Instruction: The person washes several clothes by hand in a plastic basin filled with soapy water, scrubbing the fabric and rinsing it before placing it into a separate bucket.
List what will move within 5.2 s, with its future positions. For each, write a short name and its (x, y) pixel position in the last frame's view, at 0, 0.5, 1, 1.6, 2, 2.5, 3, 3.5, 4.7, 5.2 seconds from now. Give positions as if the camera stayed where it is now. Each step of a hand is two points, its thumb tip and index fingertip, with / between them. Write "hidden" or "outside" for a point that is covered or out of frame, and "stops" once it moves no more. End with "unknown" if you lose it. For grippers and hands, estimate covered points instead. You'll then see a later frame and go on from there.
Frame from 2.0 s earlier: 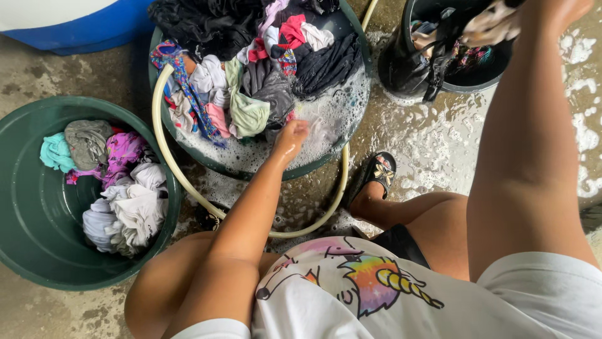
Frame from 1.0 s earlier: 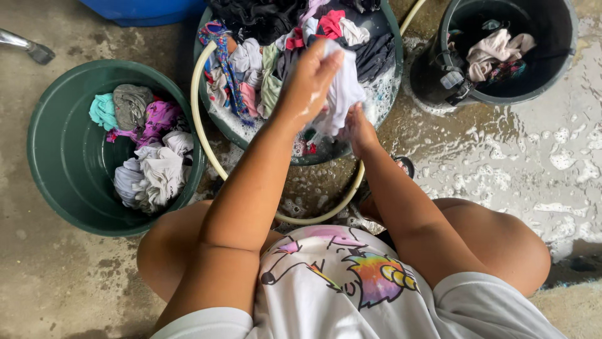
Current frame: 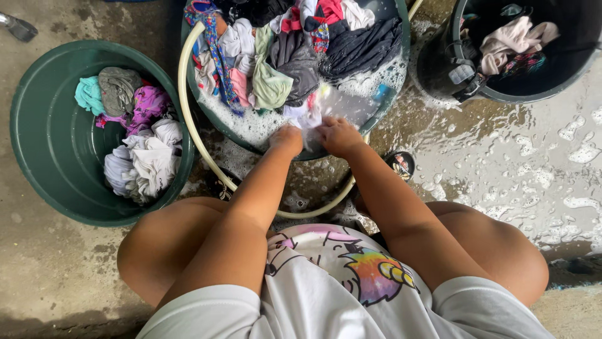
small white cloth: (309, 122) (371, 82) (416, 75) (469, 19) stops
white printed garment: hidden hidden (349, 109) (352, 103) (336, 95) (346, 108) (330, 119) (347, 96) (337, 113) (367, 57)
left hand: (302, 138)/(300, 133) (371, 80)/(360, 72) (335, 125)/(333, 121) (355, 88)/(348, 89) (317, 72)/(337, 80) (318, 113)/(312, 109) (307, 137)/(305, 133) (328, 55)/(333, 61) (328, 138)/(316, 131) (329, 85)/(322, 82)
right hand: (318, 136)/(317, 126) (373, 77)/(345, 75) (446, 55)/(427, 57) (378, 75)/(354, 76) (348, 78)/(348, 73) (379, 79)/(393, 80) (348, 122)/(345, 122) (367, 69)/(352, 62) (355, 109)/(356, 104) (419, 10)/(412, 17)

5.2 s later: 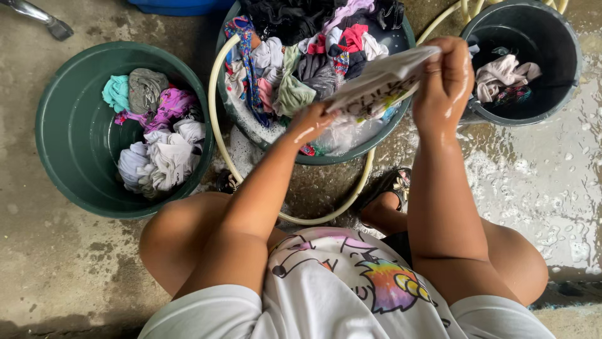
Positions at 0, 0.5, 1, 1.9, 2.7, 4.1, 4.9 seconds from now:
white printed garment: (378, 87) (361, 124) (352, 129) (352, 107) (338, 114) (100, 147) (100, 147)
light pink cloth: (264, 93) (264, 93) (264, 93) (264, 93) (264, 93) (264, 93) (337, 139)
white garment: (267, 57) (267, 57) (267, 57) (267, 57) (267, 57) (258, 69) (349, 58)
pale green cloth: (292, 89) (292, 89) (292, 89) (292, 89) (292, 89) (292, 89) (389, 89)
left hand: (340, 109)/(333, 107) (342, 125)/(337, 128) (341, 148)/(338, 138) (341, 90)/(356, 89) (331, 91)/(345, 95) (272, 103)/(272, 76) (348, 163)/(345, 147)
right hand: (429, 50)/(423, 55) (371, 121)/(373, 108) (337, 155)/(347, 139) (388, 87)/(363, 83) (365, 93)/(359, 92) (332, 149)/(335, 144) (358, 104)/(357, 99)

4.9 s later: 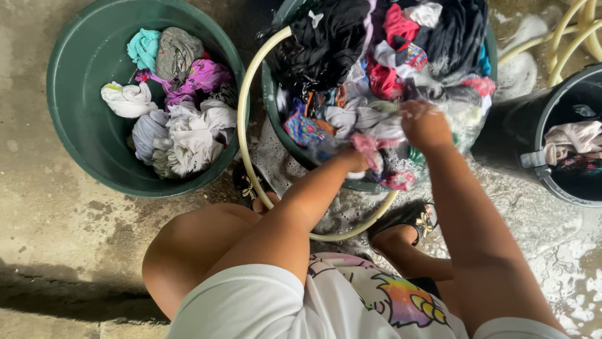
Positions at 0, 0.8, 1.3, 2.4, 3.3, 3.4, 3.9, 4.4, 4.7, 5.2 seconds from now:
bright pink-red cloth: (400, 25) (400, 25) (400, 25) (400, 25) (391, 111) (422, 83) (383, 131) (404, 133) (387, 108) (435, 116)
lavender cloth: (369, 24) (369, 24) (369, 24) (338, 119) (363, 140) (363, 140) (349, 110) (355, 114) (360, 118) (415, 130)
light pink cloth: (369, 149) (462, 101) stops
pale green cloth: (461, 115) outside outside outside outside outside outside hidden hidden hidden
black garment: (322, 49) (318, 96) hidden (309, 87) stops
left hand: (367, 174)/(367, 157) (327, 149)/(324, 122) (317, 134)/(314, 126) (340, 167)/(348, 159) (379, 110)/(382, 103) (408, 99)/(405, 82) (369, 132)/(362, 128) (400, 119)/(393, 123) (348, 86)/(344, 85) (411, 107)/(408, 108)
right hand: (400, 118)/(400, 113) (363, 148)/(360, 133) (345, 159)/(362, 126) (389, 116)/(391, 115) (395, 107)/(394, 100) (419, 88)/(419, 80) (400, 135)/(394, 125) (363, 139)/(376, 117) (368, 136)/(380, 101) (429, 111)/(416, 109)

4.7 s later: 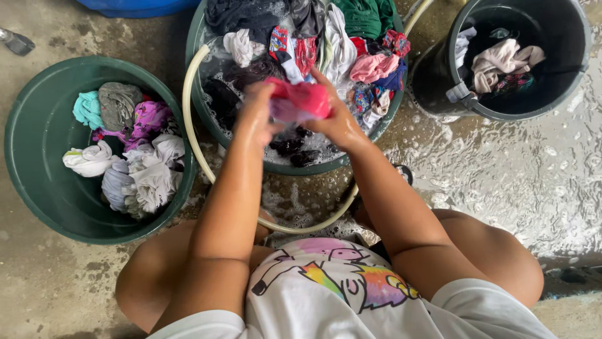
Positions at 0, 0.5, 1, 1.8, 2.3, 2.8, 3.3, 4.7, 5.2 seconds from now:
bright pink-red cloth: (303, 97) (363, 84) (523, 50) (505, 43) stops
lavender cloth: (287, 113) (350, 104) (520, 24) (519, 34) stops
orange cloth: hidden hidden hidden (352, 98) (334, 102) (331, 126) (368, 106) (518, 63) (518, 63)
blue patterned cloth: (391, 79) (391, 79) (391, 79) (391, 79) (391, 79) (391, 79) (391, 79) (363, 94) (318, 88)
left hand: (272, 82)/(270, 81) (346, 79)/(346, 81) (340, 142)/(338, 126) (344, 65)/(347, 33) (324, 88)/(324, 107) (308, 138)/(299, 126) (350, 86)/(349, 73) (311, 146)/(314, 135) (323, 108)/(311, 87)
right hand: (306, 125)/(308, 86) (366, 77)/(356, 78) (530, 64)/(520, 56) (383, 75)/(340, 57) (344, 87)/(335, 95) (320, 141)/(320, 129) (364, 94)/(345, 86) (385, 92)/(382, 82) (320, 89)/(321, 80)

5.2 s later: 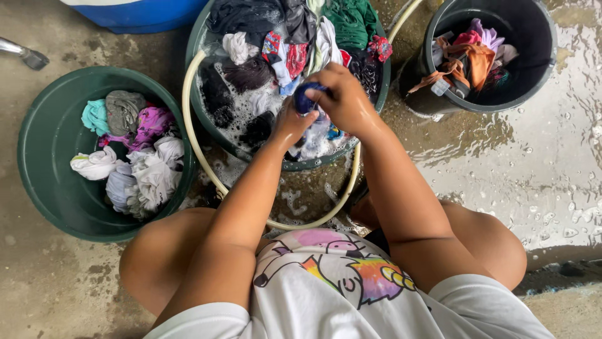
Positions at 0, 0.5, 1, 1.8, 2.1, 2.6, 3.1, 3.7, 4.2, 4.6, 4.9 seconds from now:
blue patterned cloth: (309, 97) (316, 107) (324, 127) (338, 90) (483, 35) (509, 23) stops
light pink cloth: (358, 70) (358, 70) (358, 70) (358, 70) (358, 70) (358, 70) (341, 91) (338, 112) (344, 95) (326, 90) (321, 111)
left hand: (316, 116)/(304, 98) (291, 129)/(283, 121) (322, 136)/(310, 129) (308, 82)/(313, 88) (353, 138)/(353, 135) (339, 148)/(340, 130) (329, 79)/(345, 84) (316, 144)/(313, 137) (347, 125)/(344, 121) (326, 75)/(338, 76) (325, 80)/(345, 75)
right hand: (311, 97)/(312, 89) (343, 101)/(337, 92) (321, 131)/(319, 128) (334, 83)/(335, 84) (523, 7)/outside (383, 91)/(370, 95) (349, 86)/(344, 88) (329, 137)/(332, 131) (331, 125)/(333, 102) (342, 102)/(342, 74) (310, 129)/(324, 98)

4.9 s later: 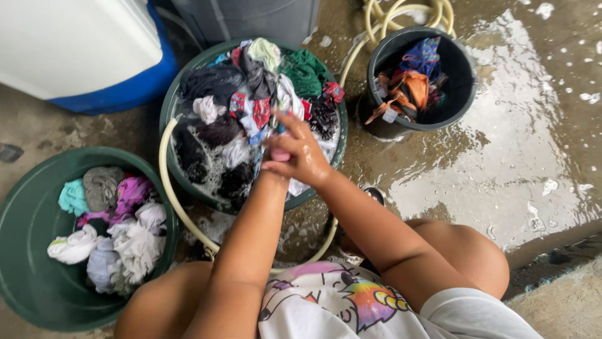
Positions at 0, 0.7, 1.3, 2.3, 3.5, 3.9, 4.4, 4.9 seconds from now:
light pink cloth: (281, 151) (396, 69) (412, 65) stops
white garment: (289, 99) (289, 99) (289, 99) (289, 99) (261, 170) (255, 148) (267, 181) (274, 177)
left hand: (280, 124)/(296, 118) (307, 180)/(295, 166) (301, 198)/(292, 180) (303, 198)/(297, 184) (290, 183)/(279, 169) (253, 141)/(247, 138) (270, 190)/(263, 186) (288, 185)/(288, 188)
right hand: (269, 166)/(274, 138) (417, 72)/(427, 74) (334, 151)/(343, 155) (307, 177)/(305, 161) (290, 164)/(294, 162) (298, 122)/(306, 119) (292, 187)/(282, 170) (302, 192)/(301, 180)

